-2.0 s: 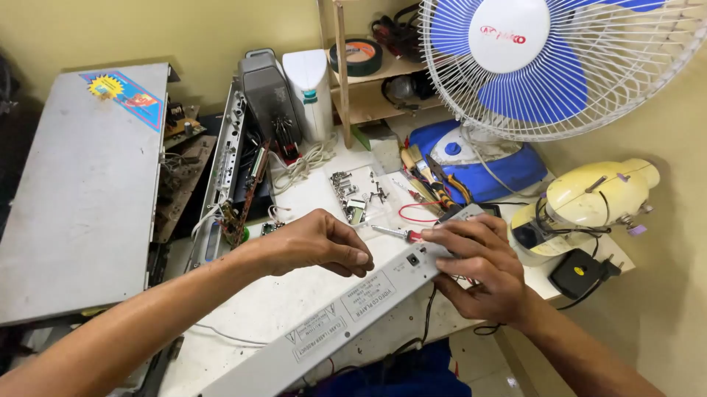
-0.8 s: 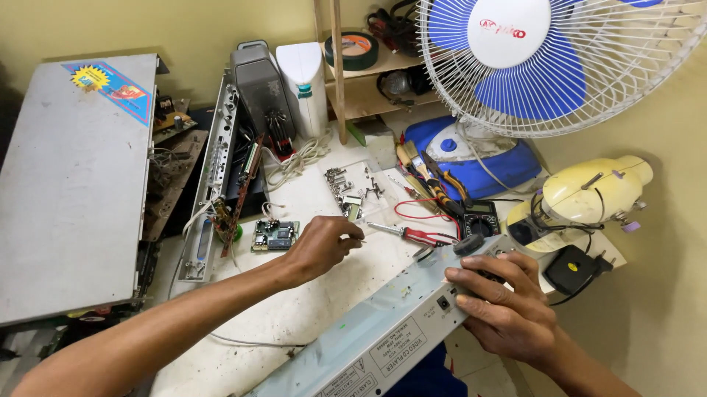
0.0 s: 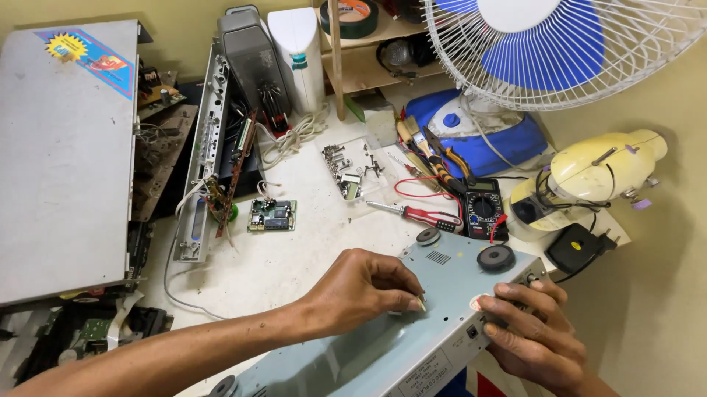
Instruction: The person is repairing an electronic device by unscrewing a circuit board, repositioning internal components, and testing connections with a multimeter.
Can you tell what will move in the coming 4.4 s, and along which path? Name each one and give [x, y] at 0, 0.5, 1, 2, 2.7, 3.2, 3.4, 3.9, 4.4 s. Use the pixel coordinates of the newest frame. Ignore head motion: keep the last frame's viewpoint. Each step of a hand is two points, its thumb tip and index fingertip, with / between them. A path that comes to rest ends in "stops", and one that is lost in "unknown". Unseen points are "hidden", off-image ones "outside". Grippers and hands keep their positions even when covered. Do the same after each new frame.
grey metal video player chassis: [381, 342] [394, 350] [383, 344] [288, 280] [287, 276] [291, 276] [293, 276] [300, 278] [300, 280]
brown circuit board: hidden hidden hidden [362, 208] [360, 201] [363, 201] [363, 201] [379, 199] [376, 200]
small screw-like fastener: [421, 303] [442, 310] hidden hidden hidden hidden hidden hidden hidden
left hand: [420, 306]/[422, 298] [442, 310]/[445, 303] [425, 293]/[432, 288] [334, 190]/[338, 189] [336, 164]/[335, 182] [341, 178]/[336, 186] [341, 179]/[337, 180] [352, 188]/[347, 188] [352, 188]/[339, 191]
right hand: [479, 336]/[489, 327] [477, 333]/[488, 324] [458, 315]/[469, 306] [355, 187]/[355, 177] [350, 178]/[348, 166] [350, 179]/[350, 168] [351, 181]/[352, 170] [351, 205]/[356, 200] [351, 207]/[355, 200]

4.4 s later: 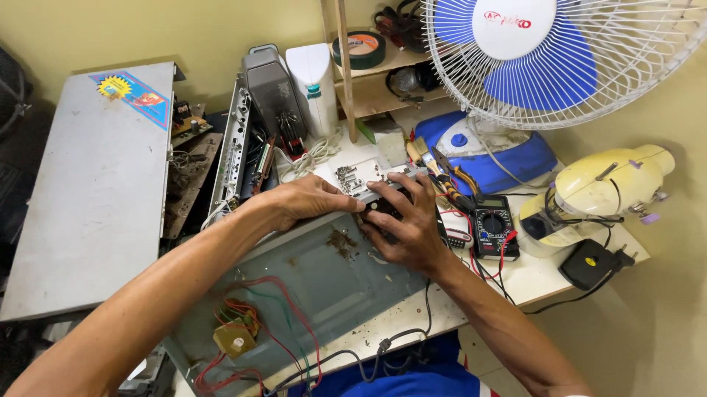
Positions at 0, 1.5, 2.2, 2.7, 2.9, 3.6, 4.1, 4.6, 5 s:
grey metal video player chassis: [312, 292] [309, 296] [329, 302] [336, 311] [341, 312] [346, 322] stops
brown circuit board: [383, 215] [381, 217] [402, 226] [402, 238] [405, 241] [398, 245] [404, 244] [405, 250] [407, 252]
left hand: [361, 205]/[349, 208] [358, 204]/[350, 211] [376, 214]/[368, 221] [378, 229]/[367, 239] [379, 228]/[368, 239] [370, 232]/[371, 230] [290, 269]/[296, 255] [215, 350]/[200, 332] [202, 356]/[203, 318]
right hand: [360, 222]/[363, 215] [360, 229]/[354, 215] [437, 205]/[431, 174] [431, 218]/[426, 193] [432, 220]/[427, 197] [427, 229]/[422, 203] [430, 224]/[430, 213] [433, 228]/[437, 230] [435, 224]/[439, 221]

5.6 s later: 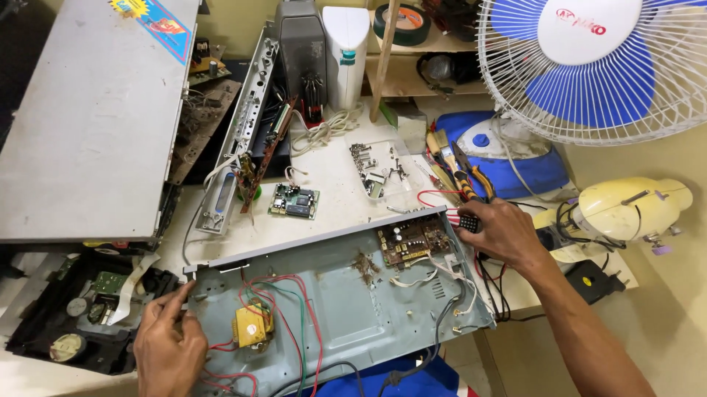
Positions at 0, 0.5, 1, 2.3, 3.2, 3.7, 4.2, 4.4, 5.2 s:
left hand: [185, 316]/[190, 282] [186, 308]/[190, 273] [198, 291]/[196, 264] [372, 228]/[378, 232] [366, 229]/[370, 231] [367, 234]/[367, 239] stops
right hand: [460, 234]/[461, 210] [471, 192]/[486, 189] [463, 199]/[482, 186] [466, 197]/[476, 186] [464, 196]/[476, 183] [463, 195]/[476, 186] [459, 198]/[468, 178] [462, 196]/[467, 170] [451, 230]/[448, 215]

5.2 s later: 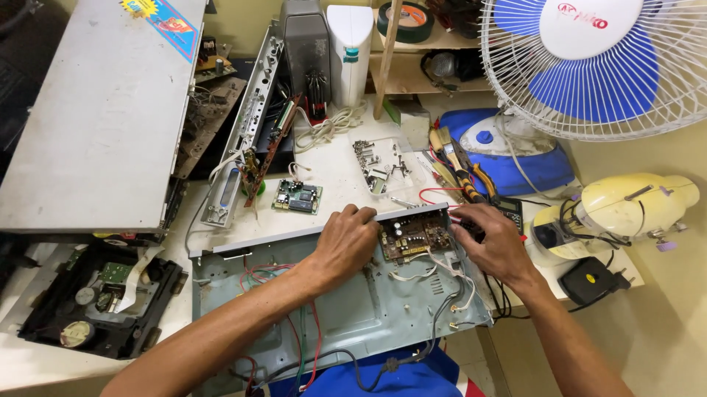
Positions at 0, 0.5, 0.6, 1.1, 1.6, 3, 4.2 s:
brown circuit board: [415, 236] [411, 236] [410, 237] [410, 237] [411, 239] [407, 237] [404, 247]
left hand: [372, 233]/[371, 233] [368, 242]/[367, 234] [365, 245]/[368, 239] [366, 252]/[377, 246] [362, 231]/[378, 231] [391, 205]/[386, 213] [387, 212]/[384, 212]
right hand: [453, 227]/[450, 213] [411, 264]/[403, 235] [407, 260]/[401, 230] [399, 267]/[393, 231] [396, 262]/[393, 225] [403, 245]/[400, 220] [388, 231]/[389, 233]

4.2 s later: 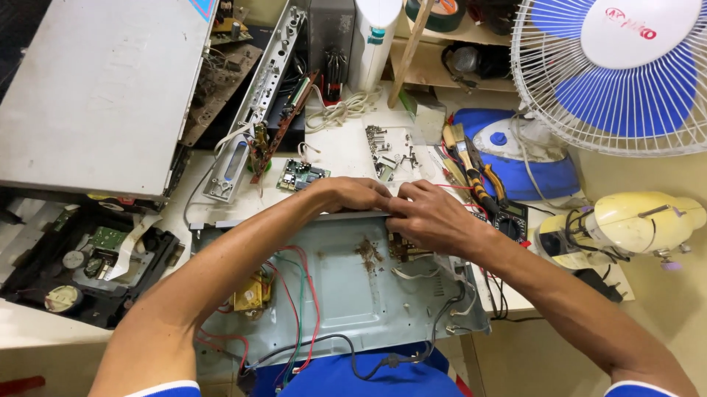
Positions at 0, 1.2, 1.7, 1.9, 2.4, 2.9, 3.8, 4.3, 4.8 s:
left hand: [396, 204]/[392, 203] [401, 204]/[395, 205] [394, 208]/[389, 202] [396, 214]/[392, 204] [401, 216]/[393, 204] [385, 231]/[390, 203] [385, 235]/[387, 226] [391, 231]/[391, 230] [387, 237]/[389, 221]
right hand: [398, 223]/[399, 225] [405, 223]/[404, 222] [426, 229]/[423, 222] [421, 235]/[418, 228] [400, 259]/[399, 240] stops

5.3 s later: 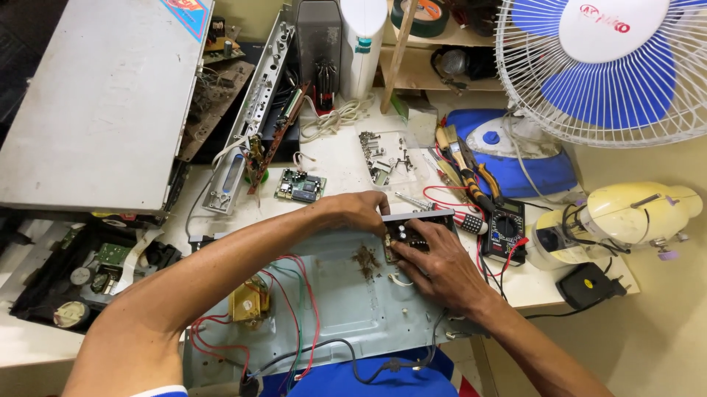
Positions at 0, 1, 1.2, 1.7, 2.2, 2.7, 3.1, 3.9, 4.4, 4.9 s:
left hand: [379, 237]/[382, 221] [382, 238]/[384, 220] [383, 238]/[386, 220] [380, 232]/[386, 217] [371, 235]/[381, 218] [368, 232]/[377, 218] [388, 233]/[372, 228] [382, 234]/[373, 233] [386, 234]/[375, 225] [219, 284]/[216, 263]
right hand: [400, 263]/[393, 245] [400, 262]/[392, 244] [400, 263]/[393, 244] [400, 263]/[392, 244] [404, 264]/[395, 247] [435, 245]/[431, 230] [433, 247]/[426, 233] [431, 248]/[425, 234] [448, 243]/[445, 225] [461, 254]/[463, 229]

